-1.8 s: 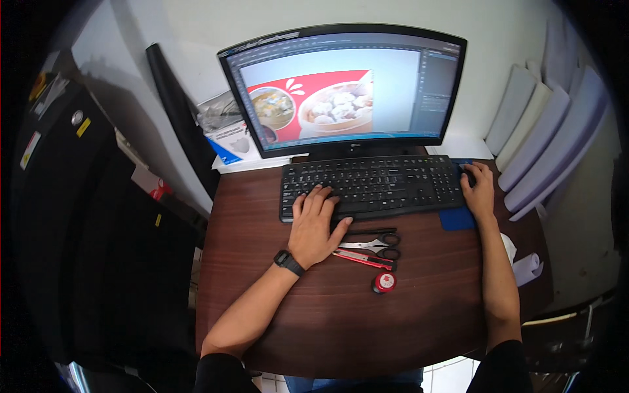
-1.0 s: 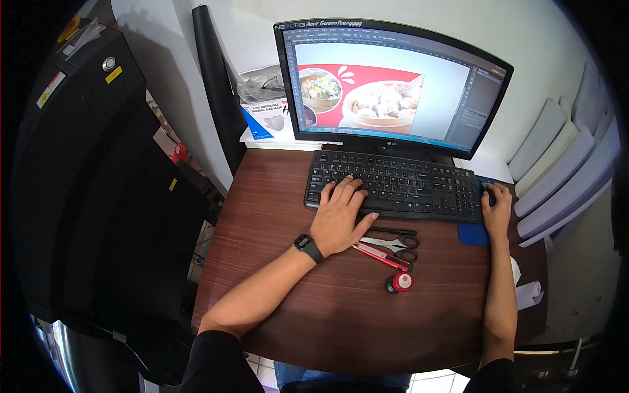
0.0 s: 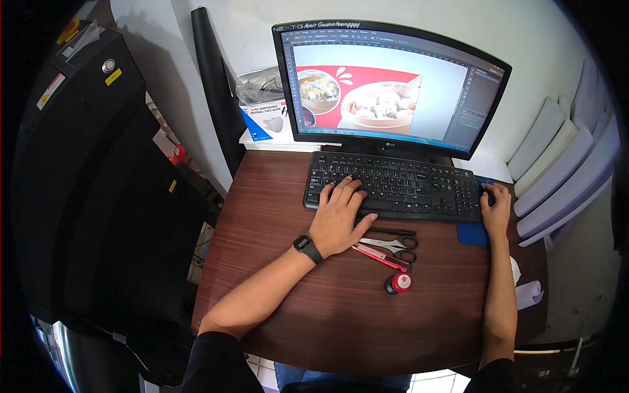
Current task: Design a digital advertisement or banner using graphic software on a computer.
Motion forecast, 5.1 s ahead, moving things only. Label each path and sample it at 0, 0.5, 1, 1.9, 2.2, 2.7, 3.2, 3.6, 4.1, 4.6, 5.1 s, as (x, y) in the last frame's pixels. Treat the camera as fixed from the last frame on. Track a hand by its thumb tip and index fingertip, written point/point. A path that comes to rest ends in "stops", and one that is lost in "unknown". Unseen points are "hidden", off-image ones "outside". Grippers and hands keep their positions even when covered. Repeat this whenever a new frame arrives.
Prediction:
left hand: (372, 217)/(364, 192) (337, 196)/(337, 181) (339, 213)/(335, 196) stops

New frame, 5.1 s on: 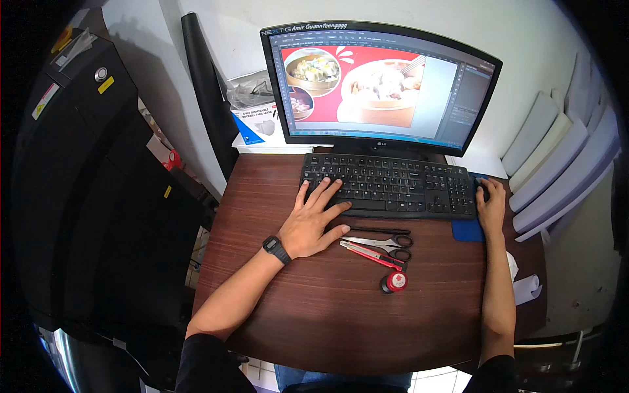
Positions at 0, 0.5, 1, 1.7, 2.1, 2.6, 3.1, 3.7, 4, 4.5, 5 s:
left hand: (345, 229)/(346, 205) (338, 217)/(329, 199) stops

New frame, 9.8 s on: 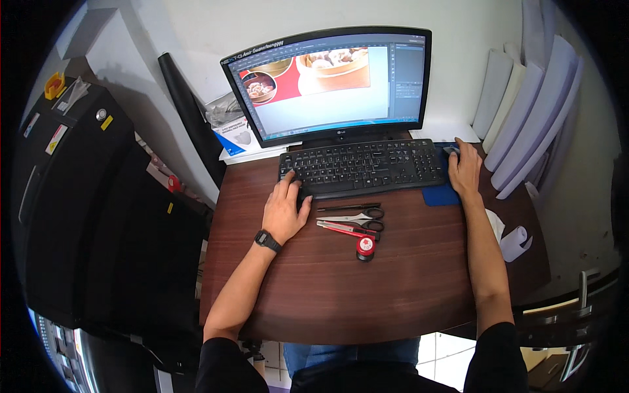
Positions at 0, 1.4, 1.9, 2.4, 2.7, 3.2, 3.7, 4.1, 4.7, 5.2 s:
left hand: (308, 198)/(299, 182) (307, 189)/(293, 172) (315, 193)/(301, 174) (314, 193)/(300, 174) (314, 193)/(300, 174) (314, 194)/(299, 175) (315, 195)/(303, 177) (317, 196)/(308, 178) (388, 174)/(381, 153) (394, 171)/(385, 148)
right hand: (454, 153)/(457, 138) (445, 157)/(446, 148) stops

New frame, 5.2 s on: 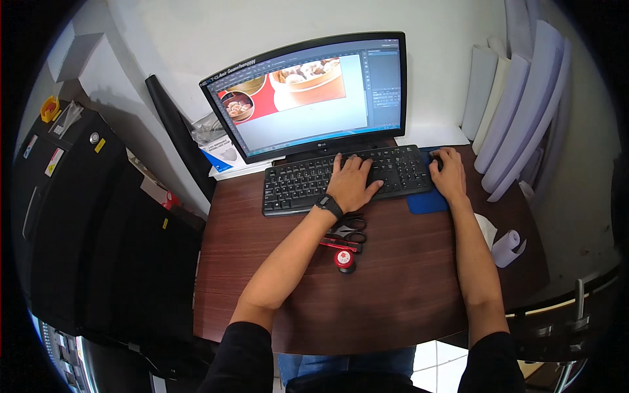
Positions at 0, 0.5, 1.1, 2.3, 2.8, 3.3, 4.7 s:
left hand: (378, 180)/(369, 157) (335, 197)/(326, 176) (307, 217)/(297, 195) (306, 219)/(297, 198) stops

